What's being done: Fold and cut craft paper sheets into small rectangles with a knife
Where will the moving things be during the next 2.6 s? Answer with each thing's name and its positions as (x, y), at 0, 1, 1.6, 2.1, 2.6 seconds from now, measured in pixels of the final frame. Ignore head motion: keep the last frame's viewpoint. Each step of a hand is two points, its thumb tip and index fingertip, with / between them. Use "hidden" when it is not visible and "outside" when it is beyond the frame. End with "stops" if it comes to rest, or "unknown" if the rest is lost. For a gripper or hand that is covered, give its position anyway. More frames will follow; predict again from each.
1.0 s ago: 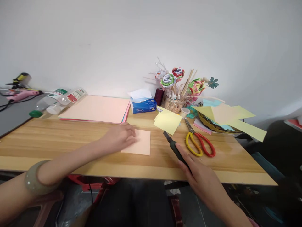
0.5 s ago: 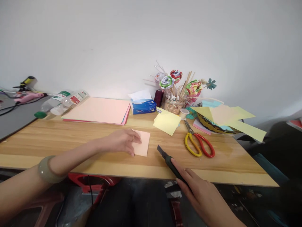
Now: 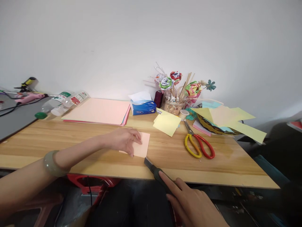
black utility knife: (158, 175) (161, 171) (159, 168) (161, 165) (160, 162)
left hand: (133, 156)/(141, 146) (142, 143)/(147, 135) (143, 148)/(147, 136) stops
right hand: (172, 192)/(160, 173) (172, 187)/(161, 167) (171, 184)/(161, 164) (173, 180)/(161, 161) (171, 174)/(161, 158)

